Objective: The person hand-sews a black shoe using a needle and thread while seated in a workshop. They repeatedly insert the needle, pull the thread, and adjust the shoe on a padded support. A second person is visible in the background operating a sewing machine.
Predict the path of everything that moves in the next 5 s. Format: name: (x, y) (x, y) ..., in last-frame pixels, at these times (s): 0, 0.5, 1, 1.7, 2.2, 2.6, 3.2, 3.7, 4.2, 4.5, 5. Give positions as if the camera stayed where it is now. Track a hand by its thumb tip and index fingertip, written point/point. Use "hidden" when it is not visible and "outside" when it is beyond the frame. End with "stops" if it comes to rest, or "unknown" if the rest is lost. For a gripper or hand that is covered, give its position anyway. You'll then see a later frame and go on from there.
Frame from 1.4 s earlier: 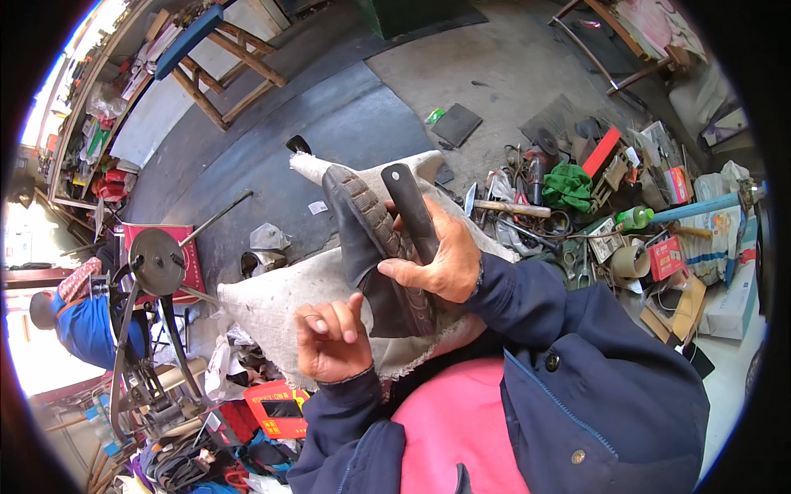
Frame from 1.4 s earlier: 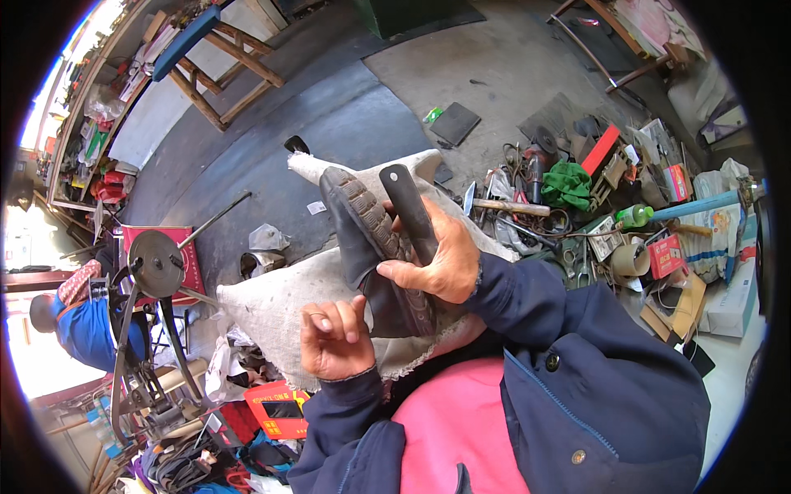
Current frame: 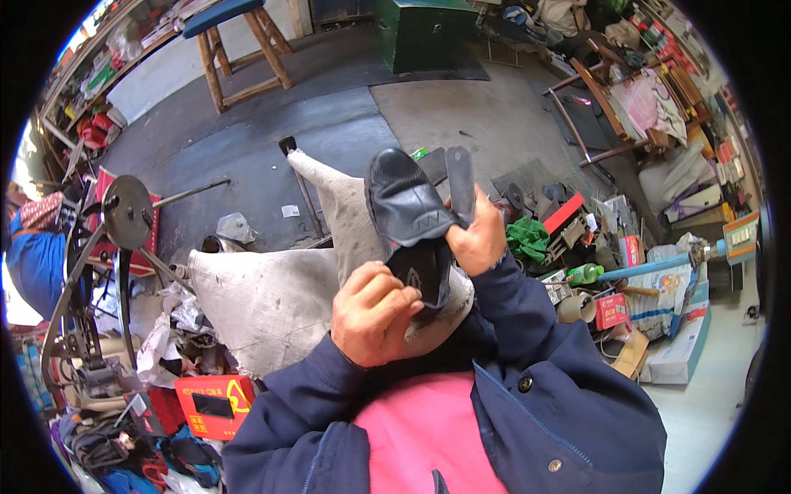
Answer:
black leather shoe: (410, 228) (400, 208) (417, 196) (419, 188) (422, 189) (418, 193) (407, 205) (408, 206) (327, 187) (252, 175) (212, 164)
flat metal blade knife: (461, 188) (486, 207) (464, 216) (428, 206) (434, 195) (428, 192) (453, 208) (509, 207) (485, 234) (475, 244) (412, 237)
left hand: (414, 299)/(417, 292) (388, 266)/(390, 262) (369, 256)/(380, 256) (378, 254)/(386, 256) (375, 253)/(386, 258) (380, 256)/(387, 262) (296, 321)/(286, 317) (420, 307)/(420, 254) (320, 197)/(302, 186) (264, 184)/(249, 172) (217, 164)/(203, 152)
right hand: (439, 215)/(450, 202) (503, 176)/(469, 193) (435, 208)/(429, 200) (409, 206)/(392, 193) (414, 195)/(400, 183) (411, 197)/(396, 186) (434, 203)/(423, 192) (523, 172)/(506, 193) (503, 187)/(487, 208) (480, 188)/(464, 209) (394, 235)/(392, 256)

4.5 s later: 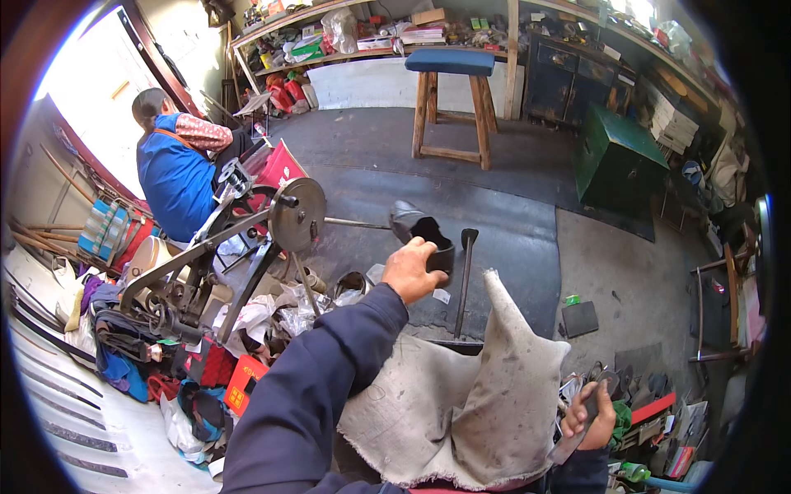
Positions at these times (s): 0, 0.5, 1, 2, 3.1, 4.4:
black leather shoe: (423, 237) (389, 202) (370, 187) (370, 187) hidden hidden
flat metal blade knife: (578, 426) (541, 400) (540, 398) (585, 466) hidden hidden
frayed beige canvas cloth: (457, 401) (457, 401) (457, 401) (460, 393) (459, 388) (322, 375)
left hand: (444, 276)/(435, 256) (406, 224)/(398, 204) (397, 330)/(397, 306) (339, 341)/(344, 327) (345, 360)/(348, 349) (310, 379)/(300, 362)
right hand: (611, 381)/(589, 394) (529, 392)/(515, 405) (529, 389)/(515, 402) (581, 467)/(580, 466) (524, 444)/(528, 438) (351, 421)/(332, 378)

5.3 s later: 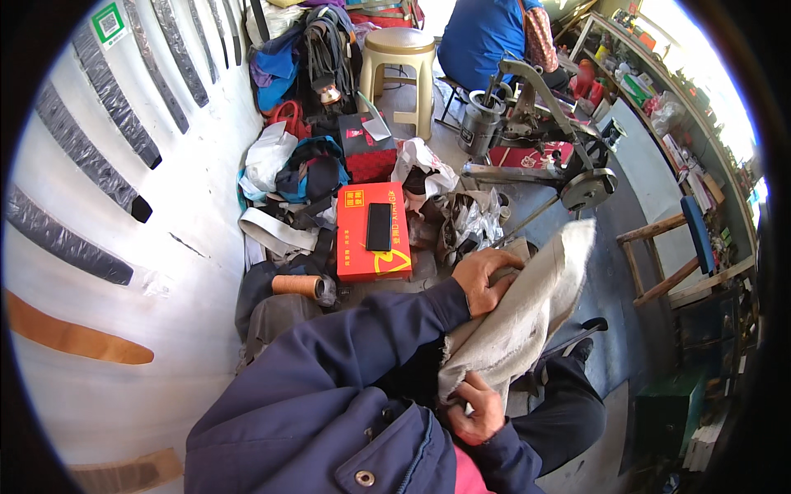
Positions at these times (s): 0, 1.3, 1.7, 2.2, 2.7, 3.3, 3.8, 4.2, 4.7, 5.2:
frayed beige canvas cloth: (519, 315) (477, 306) (439, 213) (238, 333) (243, 297) stops
large spool of black thread: hidden (495, 332) (495, 332) hidden hidden hidden (492, 320) (521, 267) (579, 389) (567, 407)
left hand: (514, 277)/(521, 262) (506, 388)/(492, 371) (403, 217)/(377, 207) (243, 349)/(232, 349) (359, 309)/(355, 303) (445, 329)/(455, 309) (425, 339)/(432, 320) (475, 272)/(478, 237) (543, 401)/(580, 364) (534, 362)/(548, 352)
right hand: (461, 406)/(455, 398) (535, 376)/(540, 363) (533, 375)/(540, 363) (533, 387)/(537, 377) (530, 390)/(535, 380) (521, 399)/(526, 390) (518, 383)/(524, 373) (542, 364)/(554, 349) (569, 401)/(586, 368) (590, 433)/(574, 412)

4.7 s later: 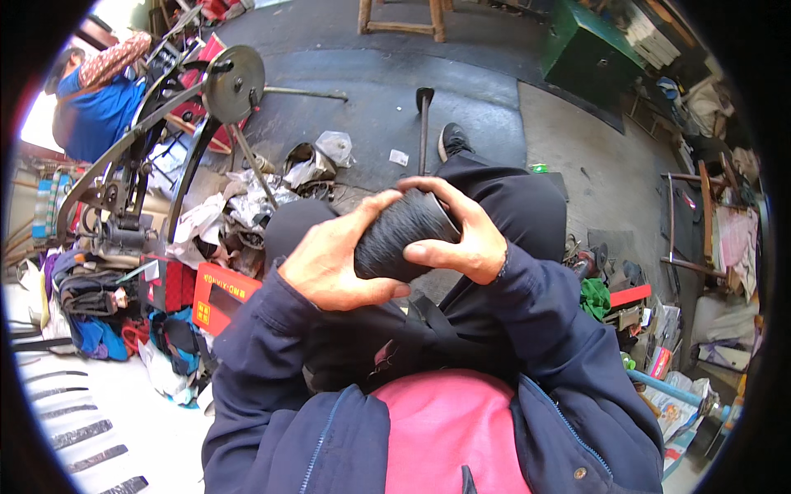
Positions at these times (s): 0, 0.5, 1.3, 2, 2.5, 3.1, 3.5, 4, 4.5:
large spool of black thread: (403, 235) (448, 233) (415, 312) (452, 234) (439, 260) (455, 234) (439, 245) (419, 303) (196, 349)
left hand: (396, 285)/(393, 195) (361, 255)/(361, 228) (379, 244)/(392, 235) (368, 263)/(385, 258) (418, 285)/(413, 277) (418, 270)/(421, 267) (402, 293)/(389, 290) (389, 340)/(387, 243) (246, 349)/(208, 314)
right hand: (415, 254)/(404, 188) (515, 208)/(469, 215) (465, 283)/(439, 227) (473, 245)/(486, 189) (457, 256)/(469, 216) (511, 222)/(471, 204) (468, 237)/(459, 219) (418, 318)/(402, 238) (411, 286)/(409, 228)

